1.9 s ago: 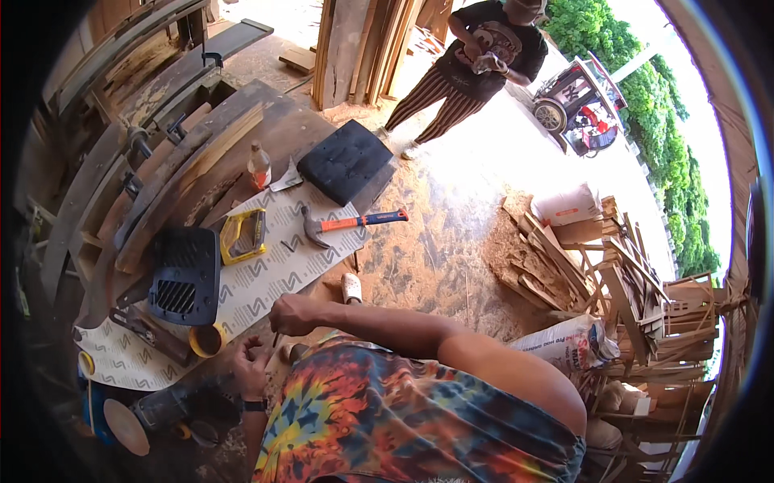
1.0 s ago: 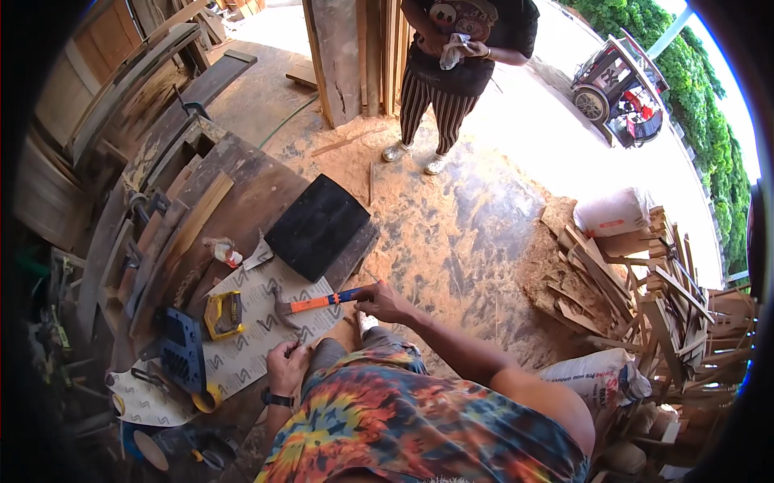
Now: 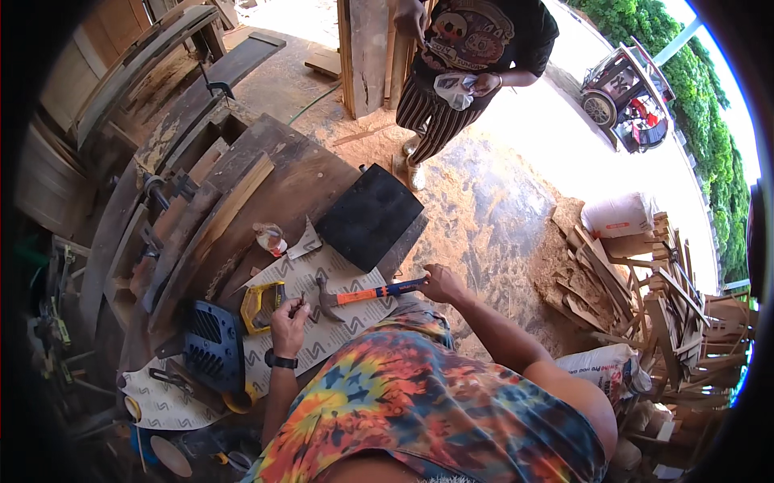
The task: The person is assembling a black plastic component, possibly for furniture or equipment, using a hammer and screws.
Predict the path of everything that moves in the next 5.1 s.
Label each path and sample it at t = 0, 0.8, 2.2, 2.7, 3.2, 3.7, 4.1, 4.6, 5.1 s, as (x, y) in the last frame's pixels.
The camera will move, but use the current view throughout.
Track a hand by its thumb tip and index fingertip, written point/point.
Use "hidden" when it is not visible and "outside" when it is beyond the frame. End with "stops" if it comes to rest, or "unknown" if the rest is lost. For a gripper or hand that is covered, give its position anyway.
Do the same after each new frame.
brown metal rod-shaped tool: (300, 302) (315, 290) (298, 289) (299, 286) (299, 283) (299, 277) (301, 275) (304, 277) (311, 281)
small silver driver bit: hidden hidden (389, 206) (388, 205) (378, 216) (368, 228) (359, 239) (336, 271) (344, 284)
left hand: (306, 306)/(305, 303) (319, 296)/(318, 292) (302, 295)/(303, 293) (303, 291)/(303, 288) (303, 290)/(303, 288) (302, 285)/(302, 282) (306, 281)/(310, 280) (302, 272)/(305, 276) (332, 278)/(333, 280)
right hand: (417, 283)/(425, 269) (410, 124)/(417, 99) (392, 207)/(392, 202) (388, 205)/(396, 205) (388, 208)/(394, 204) (390, 187)/(399, 185) (369, 232)/(368, 231) (348, 269)/(345, 267) (350, 285)/(348, 281)

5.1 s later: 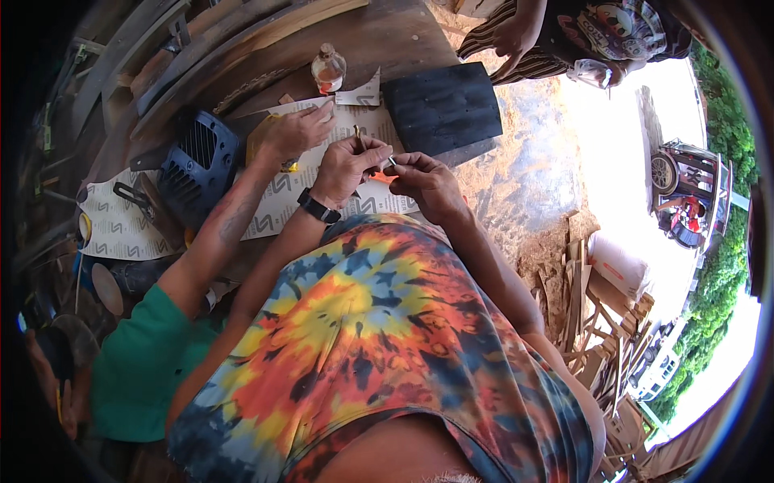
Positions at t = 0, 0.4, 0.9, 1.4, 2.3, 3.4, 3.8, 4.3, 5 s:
brown metal rod-shaped tool: (359, 139) (358, 152) (370, 179) (396, 205) (435, 206) (448, 216) (375, 231) (288, 186) (276, 191)
small silver driver bit: (392, 161) (390, 177) (400, 202) (458, 231) (470, 233) hidden hidden (265, 221) (263, 206)
left hand: (387, 148)/(384, 150) (385, 164)/(383, 168) (399, 191)/(400, 190) (408, 205)/(420, 197) (438, 207)/(449, 201) (461, 241)/(475, 229) (371, 241)/(382, 241) (272, 224)/(277, 227) (267, 208)/(262, 195)
right hand: (399, 166)/(397, 160) (393, 186)/(393, 188) (407, 206)/(400, 214) (467, 243)/(458, 237) (493, 253)/(488, 248) (455, 243)/(453, 237) (378, 231)/(389, 223) (287, 194)/(287, 181) (301, 232)/(305, 216)

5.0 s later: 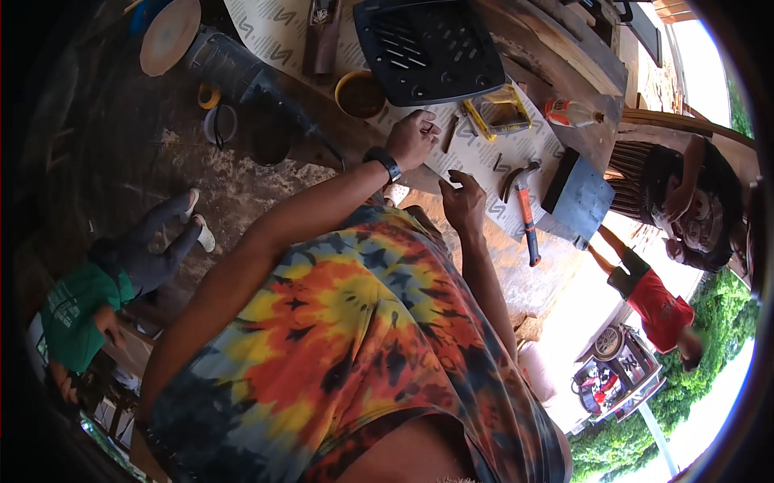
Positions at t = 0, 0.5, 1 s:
small silver driver bit: (427, 129) (428, 156) (401, 199)
left hand: (431, 135)/(436, 121) (420, 162)/(410, 143) (398, 198)/(398, 193)
right hand: (444, 182)/(454, 173) (428, 174)/(422, 175) (450, 224)/(453, 211)

